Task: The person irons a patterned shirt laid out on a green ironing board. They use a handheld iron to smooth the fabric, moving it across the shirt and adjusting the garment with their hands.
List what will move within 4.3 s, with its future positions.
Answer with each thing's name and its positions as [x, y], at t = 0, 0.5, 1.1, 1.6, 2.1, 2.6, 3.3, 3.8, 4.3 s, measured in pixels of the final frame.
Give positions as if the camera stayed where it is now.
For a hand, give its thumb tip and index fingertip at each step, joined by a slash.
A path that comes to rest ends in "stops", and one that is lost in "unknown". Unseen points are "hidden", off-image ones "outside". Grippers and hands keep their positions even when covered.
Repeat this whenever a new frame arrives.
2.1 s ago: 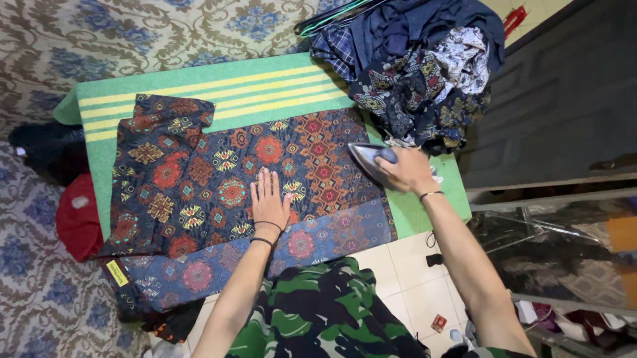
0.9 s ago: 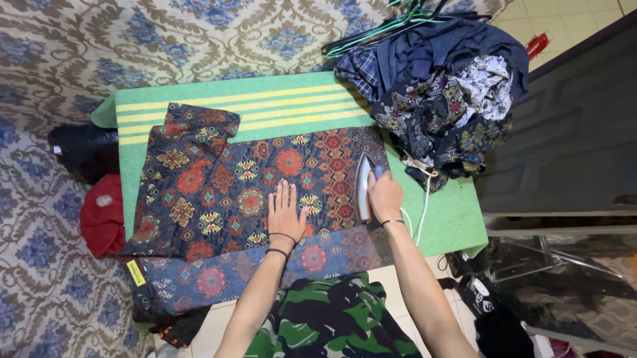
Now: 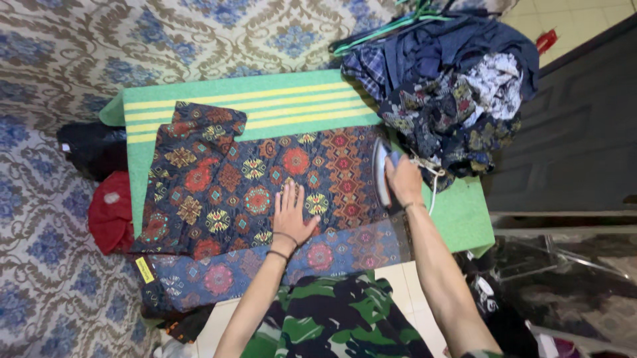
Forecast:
clothes iron with white cord: [384, 172] [320, 210] [320, 214] [306, 213] [290, 192] [295, 165] [306, 155] [349, 139] [304, 151]
left hand: [318, 218]/[298, 187] [280, 227]/[265, 205] [278, 245]/[267, 219] [272, 245]/[266, 228] [249, 203]/[236, 185] [249, 203]/[233, 183] [267, 162]/[254, 140] [266, 160]/[253, 137] [262, 159]/[249, 136]
right hand: [386, 158]/[399, 163] [319, 219]/[331, 207] [320, 225]/[334, 209] [306, 222]/[319, 208] [285, 197]/[298, 186] [291, 156]/[306, 156] [307, 151]/[320, 143] [352, 128]/[367, 132] [304, 147]/[314, 149]

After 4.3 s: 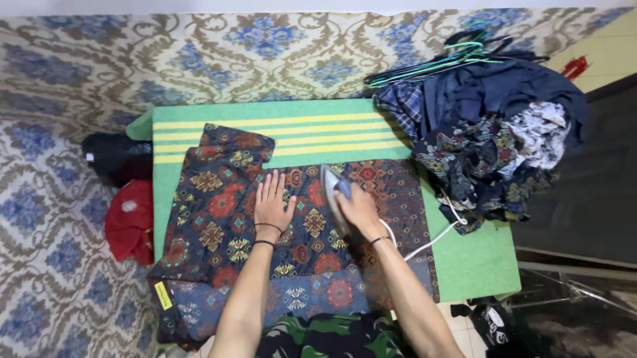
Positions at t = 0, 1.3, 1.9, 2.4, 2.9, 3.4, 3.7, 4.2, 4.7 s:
clothes iron with white cord: [336, 195] [270, 180] [278, 175] [288, 171] [307, 169] [316, 171] [324, 180] [330, 167] [351, 164]
left hand: [292, 198]/[281, 175] [254, 193]/[251, 173] [256, 192]/[251, 172] [257, 192]/[251, 171] [258, 191]/[252, 171] [258, 191]/[253, 170] [261, 192]/[255, 172] [306, 188]/[298, 166] [315, 188]/[304, 164]
right hand: [337, 192]/[347, 193] [268, 177]/[282, 176] [278, 171]/[291, 170] [288, 165]/[303, 168] [309, 162]/[323, 165] [317, 164]/[330, 167] [325, 175]/[339, 177] [332, 160]/[346, 162] [354, 157]/[366, 159]

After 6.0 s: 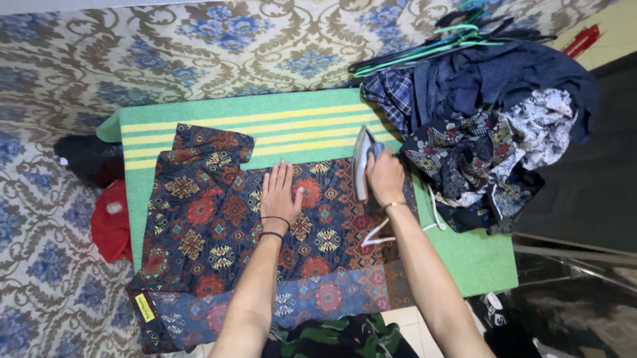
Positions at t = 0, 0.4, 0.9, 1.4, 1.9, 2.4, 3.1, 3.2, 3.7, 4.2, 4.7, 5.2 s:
clothes iron with white cord: [366, 159] [378, 175] [388, 169] [396, 168] [397, 166] [399, 203] [289, 263] [257, 267] [205, 247] [173, 249] [158, 261] [153, 257]
left hand: [301, 188]/[288, 162] [302, 189]/[289, 162] [302, 189]/[289, 163] [302, 190]/[289, 164] [301, 189]/[289, 164] [302, 191]/[287, 164] [187, 261]/[171, 248] [163, 267]/[141, 260] [152, 271]/[128, 277] [164, 268]/[145, 267] [136, 271]/[137, 273] [155, 265]/[154, 265]
right hand: [371, 154]/[384, 156] [383, 173]/[398, 175] [393, 165]/[404, 172] [403, 158]/[408, 168] [405, 154]/[410, 164] [404, 198]/[420, 194] [290, 270]/[306, 249] [256, 274]/[271, 252] [202, 251]/[214, 236] [169, 256]/[184, 241] [154, 267]/[168, 250] [150, 265]/[164, 251]

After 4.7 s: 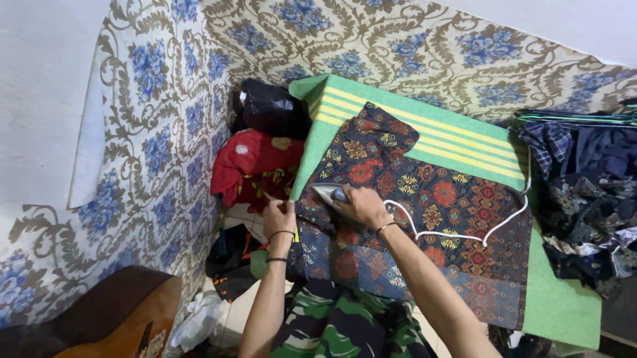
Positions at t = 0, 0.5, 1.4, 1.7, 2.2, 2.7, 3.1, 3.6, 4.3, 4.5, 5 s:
clothes iron with white cord: [335, 200] [334, 195] [353, 192] [373, 190] [374, 194] [402, 192] [403, 191] [405, 197] [412, 197] [434, 194] [427, 218]
left hand: [291, 204]/[284, 206] [294, 207]/[288, 208] [341, 158]/[329, 147] [335, 156]/[327, 149] [349, 185]/[345, 163] [351, 191]/[345, 162] [352, 191]/[346, 163] stops
right hand: [334, 203]/[344, 195] [333, 200]/[343, 194] [350, 198]/[362, 192] [372, 190]/[382, 190] [375, 197]/[385, 196] [404, 187]/[415, 196] [406, 185]/[417, 195] [408, 196]/[419, 199] [418, 193]/[429, 199] [439, 186]/[450, 194] [431, 215]/[443, 220]

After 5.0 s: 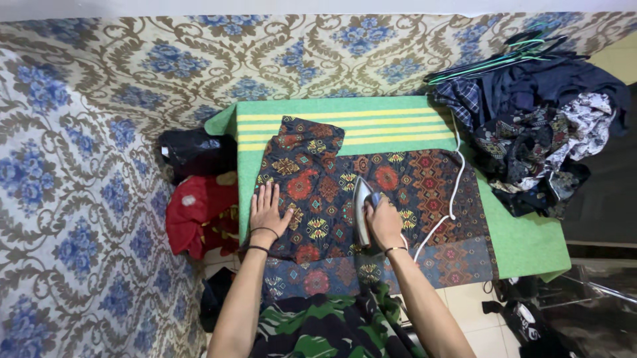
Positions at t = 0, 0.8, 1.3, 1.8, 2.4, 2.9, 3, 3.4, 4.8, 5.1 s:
clothes iron with white cord: [365, 207] [384, 215] [385, 179] [400, 213] [405, 182] [415, 195] [413, 180] [422, 176] [439, 191] [445, 161]
left hand: [291, 209]/[275, 183] [343, 216]/[332, 191] [343, 216]/[333, 190] [343, 216]/[333, 190] [345, 213]/[335, 186] [387, 195]/[375, 173] stops
right hand: [367, 203]/[381, 203] [386, 215]/[401, 218] [387, 173]/[399, 176] [401, 211]/[414, 214] [406, 178]/[419, 178] [414, 193]/[426, 195] [415, 177]/[425, 181] [425, 171]/[434, 175] [442, 188]/[452, 189] [448, 155]/[459, 159]

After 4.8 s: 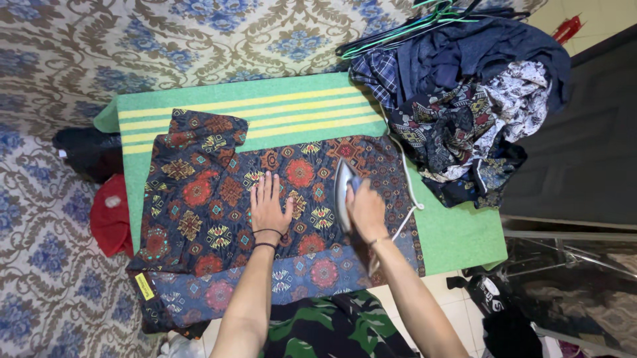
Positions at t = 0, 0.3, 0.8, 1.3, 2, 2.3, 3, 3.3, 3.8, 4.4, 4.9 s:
clothes iron with white cord: [347, 190] [357, 152] [369, 179] [378, 153] [385, 167] [378, 188] [346, 184] [253, 212] [238, 242] [260, 201] [366, 270]
left hand: [290, 199]/[274, 175] [290, 198]/[274, 174] [292, 198]/[276, 174] [292, 199]/[275, 174] [290, 199]/[273, 174] [293, 201]/[274, 174] [210, 242]/[199, 226] [146, 235]/[140, 224] [153, 218]/[136, 205] [239, 232]/[231, 208] [350, 221]/[362, 199]
right hand: [349, 187]/[364, 186] [359, 145]/[374, 148] [372, 176]/[388, 178] [383, 148]/[398, 150] [389, 160]/[405, 161] [382, 182]/[398, 181] [353, 189]/[356, 178] [261, 214]/[273, 207] [242, 240]/[258, 236] [269, 191]/[287, 215] outside/[423, 343]

